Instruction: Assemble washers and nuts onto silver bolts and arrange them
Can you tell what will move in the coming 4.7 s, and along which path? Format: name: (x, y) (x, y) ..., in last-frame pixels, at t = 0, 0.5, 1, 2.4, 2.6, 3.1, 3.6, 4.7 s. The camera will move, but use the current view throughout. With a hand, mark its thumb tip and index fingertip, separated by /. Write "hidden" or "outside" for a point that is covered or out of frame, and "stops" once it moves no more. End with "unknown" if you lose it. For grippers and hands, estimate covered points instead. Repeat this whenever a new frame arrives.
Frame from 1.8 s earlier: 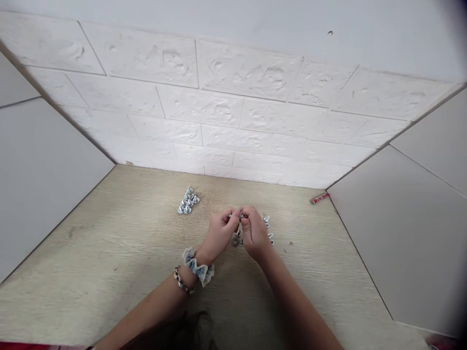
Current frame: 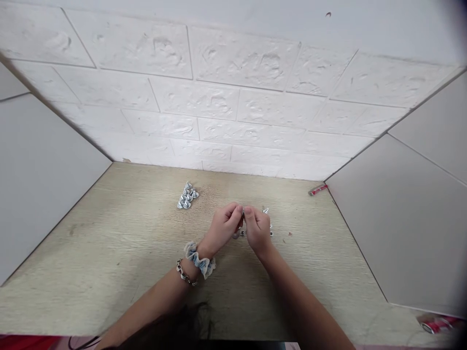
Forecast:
right hand: (245, 209)/(241, 225) (244, 210)/(243, 222) (247, 212)/(246, 223) (241, 216)/(244, 226) (243, 219)/(240, 215) (247, 214)/(249, 225) (245, 217)/(244, 216) (243, 214)/(242, 212)

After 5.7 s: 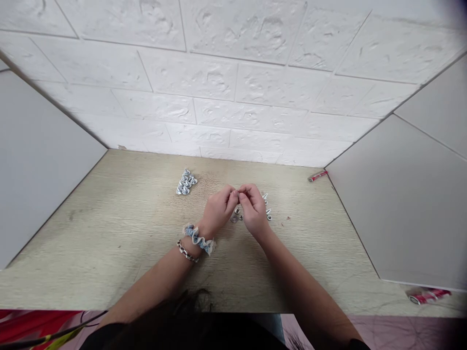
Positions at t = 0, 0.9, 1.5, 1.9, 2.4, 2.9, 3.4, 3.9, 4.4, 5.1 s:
right hand: (241, 195)/(238, 195) (241, 188)/(239, 207) (242, 193)/(238, 193) (248, 187)/(247, 203) (243, 194)/(243, 204) (241, 199)/(236, 193) (250, 184)/(246, 209) (241, 186)/(238, 199) (240, 189)/(240, 188) (251, 183)/(247, 194)

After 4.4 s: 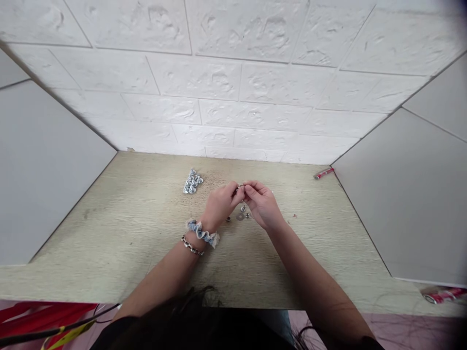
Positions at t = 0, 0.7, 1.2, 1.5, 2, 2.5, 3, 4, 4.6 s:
silver bolt with washer and nut: (242, 187) (247, 191) (249, 195) (248, 195) (246, 192) (244, 190) (245, 190) (242, 186) (244, 182)
left hand: (242, 188)/(237, 196) (245, 191)/(241, 194) (250, 198)/(242, 201) (251, 198)/(242, 201) (249, 195)/(241, 200) (247, 194)/(240, 202) (244, 191)/(238, 202) (242, 183)/(241, 197) (247, 184)/(246, 185)
right hand: (246, 186)/(246, 186) (257, 180)/(253, 191) (251, 179)/(252, 201) (249, 180)/(251, 202) (245, 183)/(250, 205) (244, 185)/(247, 207) (248, 188)/(247, 204) (249, 196)/(245, 186) (251, 183)/(249, 200)

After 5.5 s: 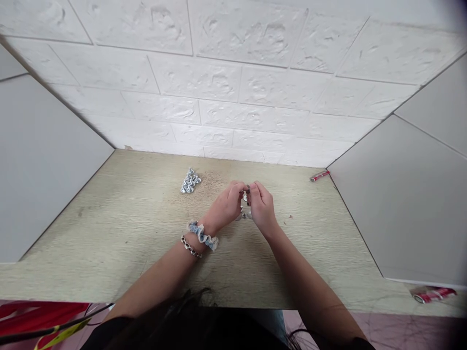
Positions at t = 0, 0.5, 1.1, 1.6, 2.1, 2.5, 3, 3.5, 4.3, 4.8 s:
left hand: (240, 195)/(249, 191) (245, 195)/(251, 192) (245, 194)/(246, 191) (243, 194)/(245, 192) (245, 186)/(246, 182) (245, 184)/(245, 180) (248, 185)/(247, 182) (249, 186)/(247, 188) (247, 187)/(245, 190) (249, 187)/(245, 195)
right hand: (251, 184)/(251, 198) (253, 181)/(251, 199) (250, 187)/(251, 200) (246, 190)/(246, 196) (248, 190)/(249, 183) (242, 187)/(240, 183) (245, 186)/(240, 183) (249, 179)/(243, 193) (246, 184)/(240, 188) (248, 181)/(245, 196)

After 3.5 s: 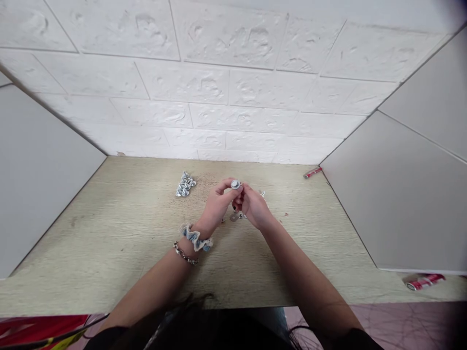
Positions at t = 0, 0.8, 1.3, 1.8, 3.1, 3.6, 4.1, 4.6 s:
right hand: (242, 180)/(237, 194) (239, 185)/(234, 189) (242, 182)/(239, 197) (239, 188)/(235, 186) (239, 184)/(236, 202) (238, 188)/(232, 184) (240, 182)/(234, 192) (239, 187)/(233, 185)

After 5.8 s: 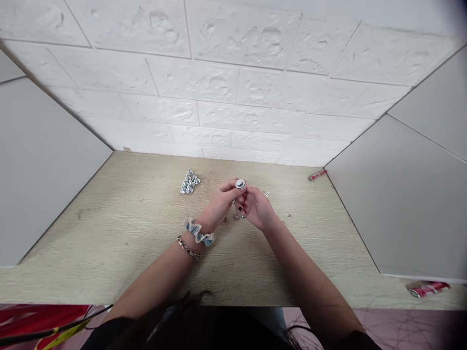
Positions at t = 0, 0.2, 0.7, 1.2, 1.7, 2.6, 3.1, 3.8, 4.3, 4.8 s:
left hand: (248, 188)/(247, 186) (249, 190)/(247, 188) (247, 188)/(247, 184) (249, 191)/(250, 187) (247, 189)/(249, 182) (247, 189)/(247, 184) (249, 192)/(249, 189) (249, 188)/(250, 182) (239, 187)/(245, 183) (237, 189)/(242, 182)
right hand: (244, 186)/(240, 189) (244, 184)/(241, 193) (244, 186)/(239, 186) (245, 181)/(238, 191) (244, 189)/(239, 186) (245, 186)/(240, 186) (244, 187)/(239, 190) (248, 180)/(248, 202) (246, 190)/(238, 182) (240, 191)/(237, 183)

